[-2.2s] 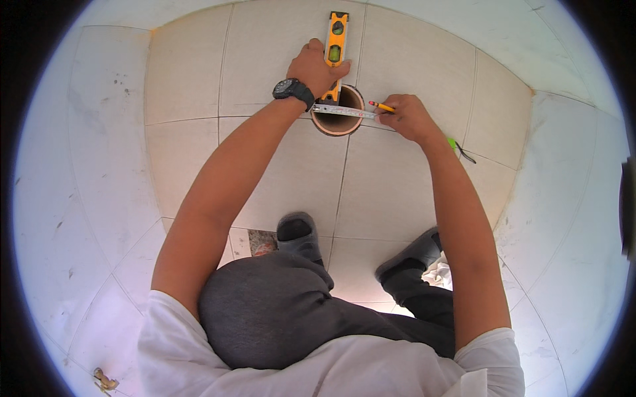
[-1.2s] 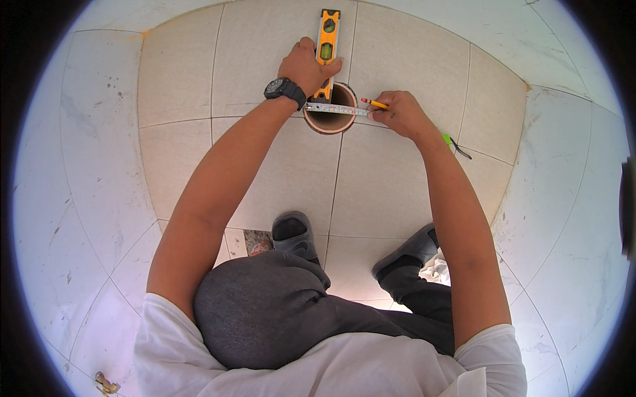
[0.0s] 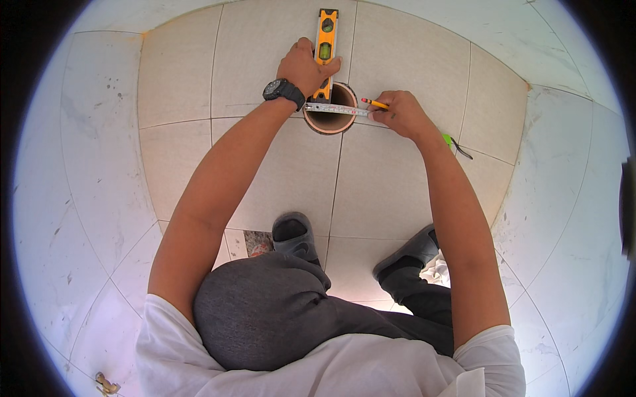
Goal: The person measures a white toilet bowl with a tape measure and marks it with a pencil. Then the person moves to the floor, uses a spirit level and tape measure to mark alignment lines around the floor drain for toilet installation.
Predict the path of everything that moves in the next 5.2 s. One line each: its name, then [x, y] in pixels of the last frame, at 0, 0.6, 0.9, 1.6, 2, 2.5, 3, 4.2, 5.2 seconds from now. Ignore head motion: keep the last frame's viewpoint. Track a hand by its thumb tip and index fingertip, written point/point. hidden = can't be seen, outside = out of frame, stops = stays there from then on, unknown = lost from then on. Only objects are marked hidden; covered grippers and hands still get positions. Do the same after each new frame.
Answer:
yellow spirit level: [326, 53] [325, 52] [325, 54] [324, 53] [324, 54] [322, 53] [321, 54] [262, 148] [262, 148]
green tape measure: [447, 140] [447, 137] [444, 139] [444, 139] [444, 139] [444, 139] [444, 139] [418, 85] [500, 137]
yellow pencil: [376, 103] [375, 104] [412, 73] [350, 93] [353, 89] [358, 83] [356, 84] [423, 79] [493, 137]
left hand: [340, 61]/[309, 54] [339, 61]/[311, 53] [339, 61]/[311, 54] [336, 54]/[311, 54] [335, 54]/[310, 54] [334, 55]/[308, 54] [332, 56]/[307, 55] [276, 94]/[269, 95] [216, 79]/[222, 76]
right hand: [373, 116]/[375, 110] [373, 117]/[374, 108] [388, 62]/[382, 73] [341, 91]/[340, 80] [344, 86]/[341, 80] [346, 80]/[343, 77] [345, 81]/[342, 77] [405, 93]/[412, 82] [491, 137]/[493, 136]

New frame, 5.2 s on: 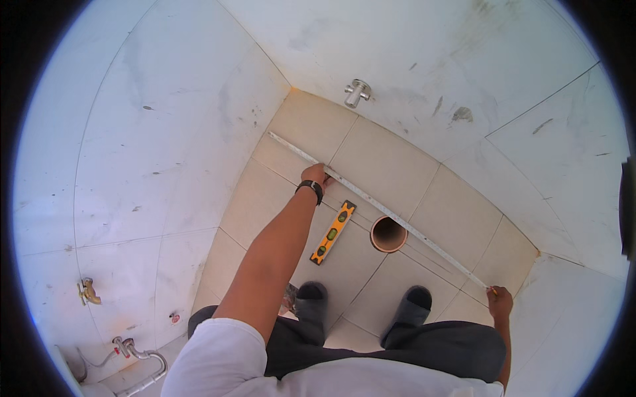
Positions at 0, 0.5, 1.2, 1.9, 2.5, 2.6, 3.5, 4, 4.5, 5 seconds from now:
green tape measure: [491, 291] [486, 278] [487, 275] [487, 274] [508, 254] [513, 241] [509, 234] [511, 234] [488, 217] [487, 217]
yellow pencil: [493, 290] [483, 280] [487, 276] [487, 277] [505, 255] [511, 242] [509, 234] [510, 234] [487, 219] [474, 198]
left hand: [321, 163]/[326, 163] [325, 166]/[326, 170] [330, 166]/[329, 172] [330, 165]/[329, 171] [343, 136]/[344, 141] [348, 127]/[349, 132] [421, 183]/[417, 167] [457, 221]/[458, 190] stops
right hand: [490, 290]/[493, 289] [481, 280]/[486, 283] [485, 277]/[489, 281] [485, 278]/[489, 280] [504, 255]/[507, 258] [509, 243]/[512, 247] [508, 234]/[512, 236] [508, 234]/[512, 236] [483, 216]/[493, 217] [476, 189]/[471, 182]

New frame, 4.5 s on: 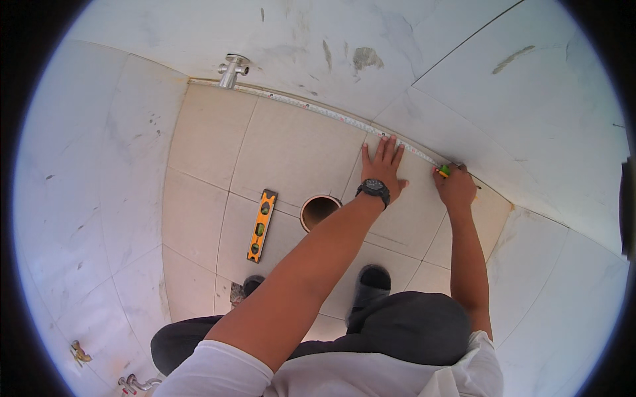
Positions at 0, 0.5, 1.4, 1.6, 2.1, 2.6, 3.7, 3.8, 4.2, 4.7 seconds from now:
green tape measure: [444, 171] [442, 172] [437, 175] [437, 175] [437, 175] [437, 175] [437, 175] [436, 174] [425, 166] [398, 173]
yellow pencil: [442, 174] [416, 160] [383, 142] [382, 140] [381, 143] [382, 143] [462, 183] [443, 175] [417, 168] [395, 173]
right hand: [437, 171]/[450, 170] [415, 149]/[410, 140] [368, 136]/[367, 130] [368, 136]/[367, 130] [367, 137]/[365, 132] [367, 137]/[365, 131] [443, 166]/[440, 163] [436, 173]/[447, 164] [416, 174]/[430, 156] [393, 183]/[402, 163]

